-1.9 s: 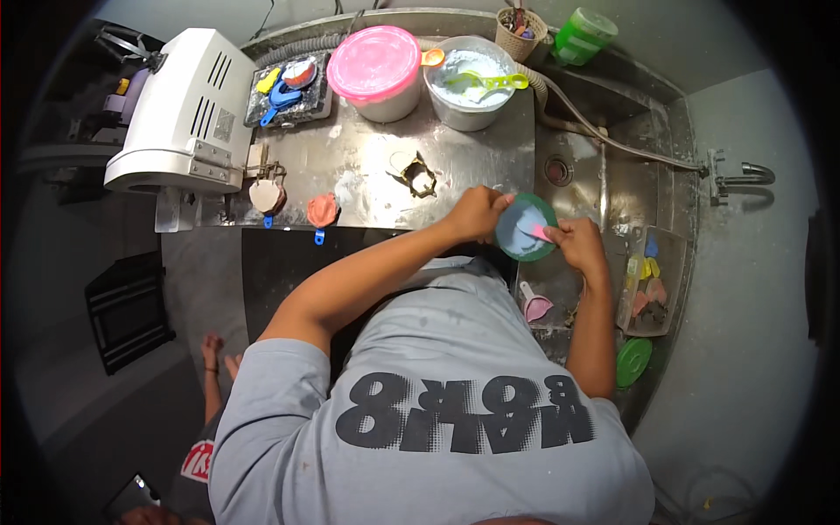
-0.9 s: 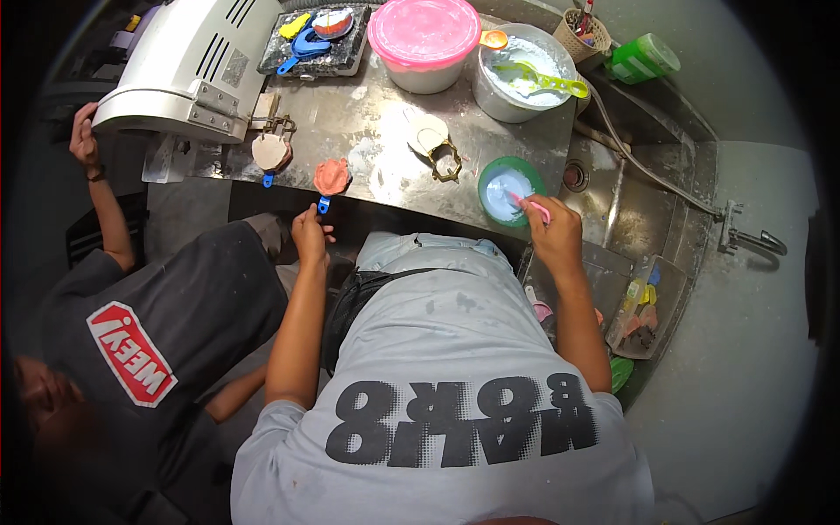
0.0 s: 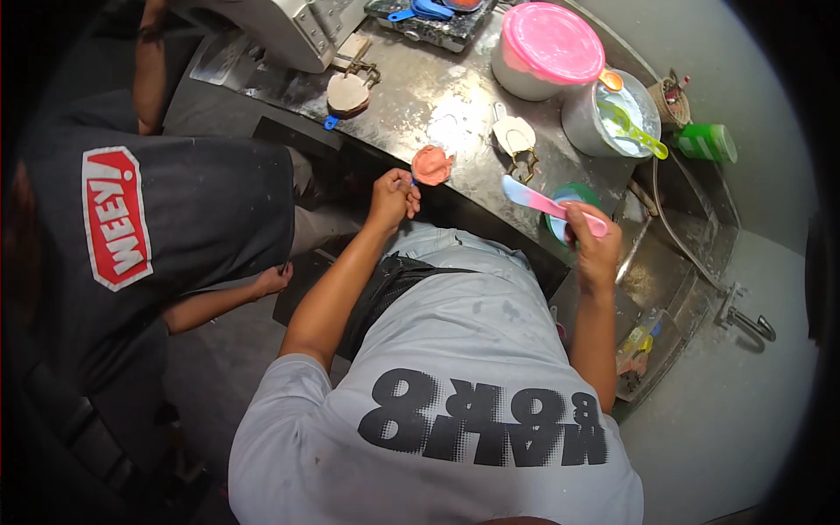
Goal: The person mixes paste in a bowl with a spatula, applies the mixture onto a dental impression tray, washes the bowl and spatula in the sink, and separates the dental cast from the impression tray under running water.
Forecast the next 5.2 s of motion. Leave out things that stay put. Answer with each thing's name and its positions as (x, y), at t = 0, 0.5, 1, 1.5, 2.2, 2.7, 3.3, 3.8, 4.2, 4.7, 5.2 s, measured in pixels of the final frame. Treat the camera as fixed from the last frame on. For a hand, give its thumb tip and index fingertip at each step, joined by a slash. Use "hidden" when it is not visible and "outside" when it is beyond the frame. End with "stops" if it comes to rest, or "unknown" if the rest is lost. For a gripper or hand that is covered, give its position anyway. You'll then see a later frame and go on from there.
pink spatula: (553, 206) (470, 178) (559, 178) (618, 231) (591, 243) (577, 219) (577, 219) (577, 219) (577, 219) (577, 219) (587, 210)
blue-handled tray with pink dental impression: (430, 167) (432, 171) (428, 171) (428, 170) (433, 147) (543, 132) (549, 56) (518, 58) (541, 18) (477, 95) (446, 106)
left hand: (409, 169)/(413, 177) (418, 173)/(424, 186) (414, 173)/(421, 187) (412, 174)/(418, 192) (409, 159)/(416, 170) (471, 125)/(492, 144) (487, 87)/(516, 102) (479, 73)/(516, 99) (475, 73)/(512, 105) (446, 114)/(452, 130) (422, 122)/(421, 136)
right hand: (571, 202)/(562, 202) (466, 185)/(469, 178) (563, 182)/(557, 177) (626, 232)/(621, 229) (592, 238)/(601, 233) (550, 189)/(591, 142) (550, 86)/(564, 71) (547, 78)/(583, 31) (543, 62)/(566, 49) (606, 165)/(629, 140) (597, 183)/(600, 186)

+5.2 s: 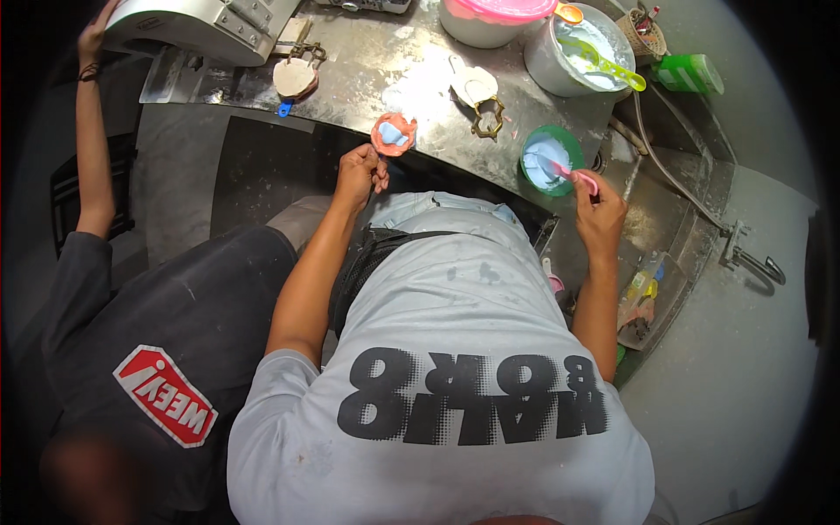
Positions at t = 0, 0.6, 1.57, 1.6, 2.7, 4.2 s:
pink spatula: (572, 176) (570, 177) (605, 171) (605, 174) (598, 177) (569, 146)
blue-handled tray with pink dental impression: (392, 135) (421, 127) (421, 114) (412, 117) (400, 122) (535, 111)
left hand: (375, 143)/(380, 158) (396, 132)/(401, 151) (397, 119)/(403, 139) (391, 123)/(397, 142) (381, 132)/(387, 146) (501, 110)/(506, 131)
right hand: (576, 173)/(580, 171) (590, 175)/(582, 178) (628, 178)/(618, 175) (624, 178)/(615, 176) (607, 178)/(603, 176) (601, 171)/(606, 163)

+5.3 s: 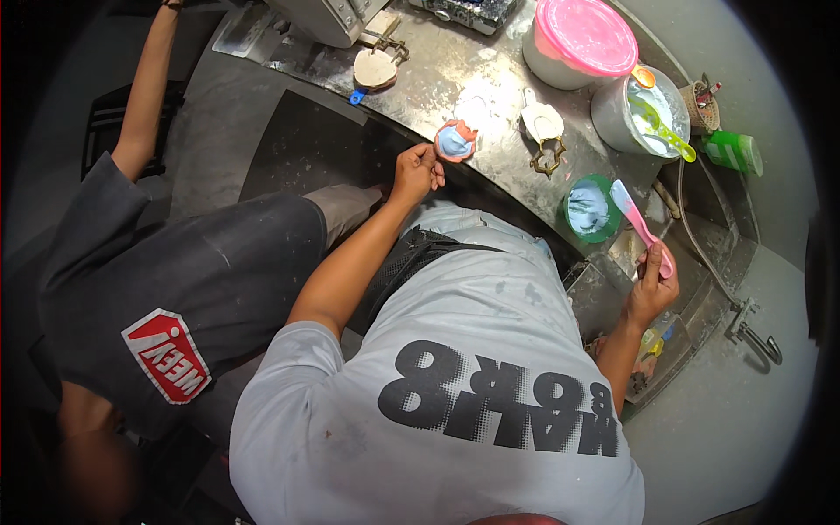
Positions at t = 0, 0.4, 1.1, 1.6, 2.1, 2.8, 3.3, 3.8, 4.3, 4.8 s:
pink spatula: (640, 227) (637, 229) (632, 242) (617, 229) (606, 238) (603, 232) (636, 236) (646, 240) (633, 244) (600, 234)
blue-handled tray with pink dental impression: (454, 142) (455, 141) (460, 144) (456, 136) (462, 140) (466, 139) (558, 159) (602, 184) (514, 153) (444, 141)
left hand: (435, 143)/(441, 159) (436, 143)/(443, 159) (440, 149)/(444, 164) (431, 137)/(439, 154) (436, 141)/(445, 158) (439, 141)/(450, 157) (527, 153)/(527, 172) (576, 177)/(573, 198) (489, 151)/(492, 167) (426, 149)/(435, 160)
right hand: (655, 243)/(652, 236) (651, 243)/(648, 238) (643, 248)/(643, 243) (622, 236)/(626, 230) (614, 238)/(616, 230) (615, 230)/(610, 231) (657, 248)/(649, 246) (650, 256)/(657, 250) (647, 252)/(647, 248) (610, 238)/(609, 246)

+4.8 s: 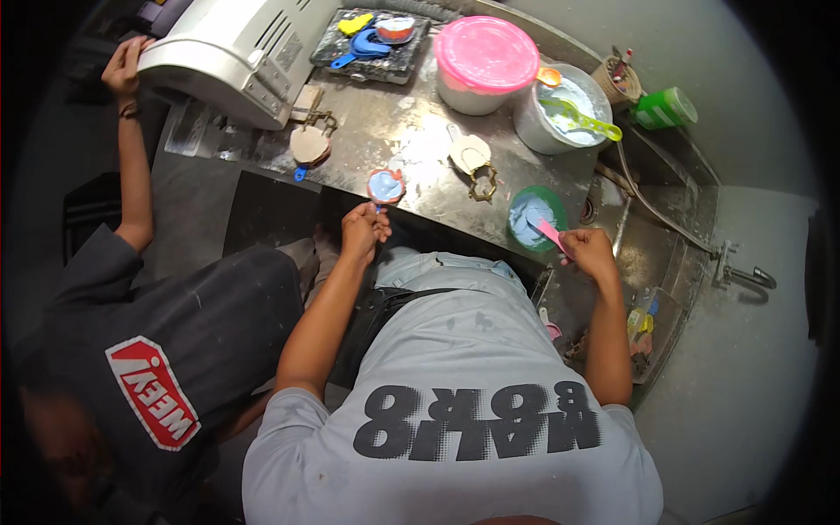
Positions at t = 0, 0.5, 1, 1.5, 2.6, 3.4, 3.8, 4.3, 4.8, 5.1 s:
green mixing bowl: (537, 218) (537, 218) (538, 222) (520, 219) (412, 90) (348, 151) (324, 209) (321, 211) (322, 208) (323, 204)
pink spatula: (550, 232) (541, 231) (544, 231) (533, 215) (438, 51) (404, 166) (407, 185) (406, 181) (412, 184) (414, 185)
left hand: (371, 198)/(382, 207) (369, 204)/(380, 207) (384, 199)/(394, 210) (352, 199)/(350, 194) (400, 86)/(373, 48) (309, 153)/(320, 151) (287, 221)/(298, 202) (287, 220)/(297, 209) (287, 220)/(299, 200) (287, 215)/(299, 194)
right hand: (560, 232)/(562, 241) (547, 229)/(549, 235) (549, 231)/(549, 235) (541, 216)/(546, 218) (476, 77)/(484, 72) (416, 165)/(418, 189) (411, 188)/(427, 192) (417, 183)/(431, 185) (426, 189)/(438, 188) (427, 193)/(440, 192)

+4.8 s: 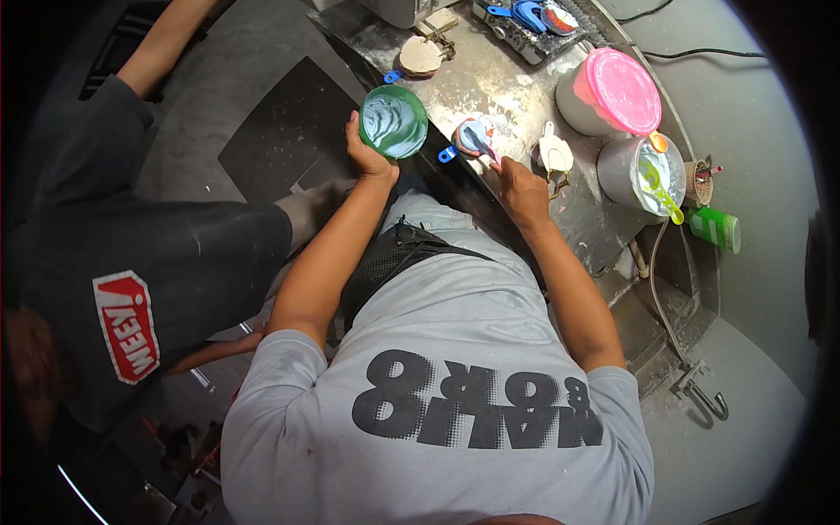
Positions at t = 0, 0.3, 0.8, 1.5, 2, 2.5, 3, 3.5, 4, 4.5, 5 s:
green mixing bowl: (392, 122) (397, 119) (395, 121) (415, 125) (465, 86) (484, 82) (490, 51) (469, 84) (387, 117) (385, 125) (388, 125)
pink spatula: (488, 151) (489, 153) (491, 149) (463, 128) (473, 113) (510, 64) (533, 51) (443, 132) (487, 143) stops
left hand: (348, 115)/(370, 103) (353, 111)/(376, 98) (351, 111)/(376, 98) (371, 101)/(389, 99) (448, 78)/(442, 54) (473, 53)/(488, 43) (508, 36)/(497, 22) (424, 48)/(454, 40) (342, 96)/(366, 92) (342, 106)/(363, 102) (350, 104)/(369, 101)
right hand: (497, 163)/(509, 169) (497, 167)/(508, 173) (498, 159)/(509, 166) (487, 135)/(495, 136) (476, 108)/(481, 136) (519, 68)/(534, 70) (534, 57)/(542, 74) (450, 117)/(446, 168) (491, 148)/(509, 157) (493, 135)/(510, 146) (493, 143)/(508, 152)

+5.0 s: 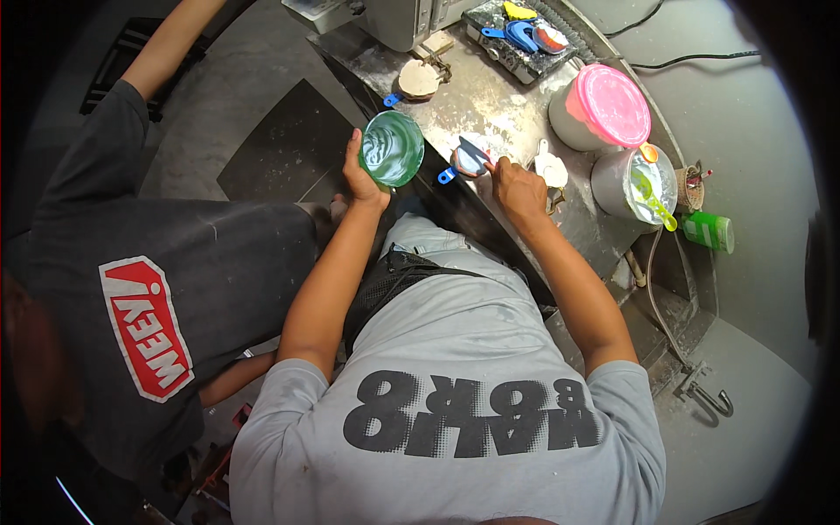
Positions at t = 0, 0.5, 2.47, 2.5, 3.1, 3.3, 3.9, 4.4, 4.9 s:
green mixing bowl: (391, 148) (396, 149) (475, 136) (478, 132) (475, 120) (464, 121) (403, 106) (400, 115) (397, 122)
pink spatula: (483, 159) (486, 156) (505, 119) (501, 120) (515, 102) (467, 152) (488, 160) stops
left hand: (355, 129)/(373, 126) (360, 128)/(379, 126) (471, 124)/(483, 116) (473, 124)/(481, 109) (481, 121)/(478, 85) (471, 120)/(467, 85) (349, 90)/(384, 76) unknown
right hand: (490, 163)/(505, 171) (492, 160)/(507, 168) (496, 130)/(509, 127) (493, 134)/(507, 134) (519, 111)/(534, 115) (467, 143)/(471, 167) (492, 160)/(490, 191) (492, 181)/(507, 190) (490, 176)/(506, 186)

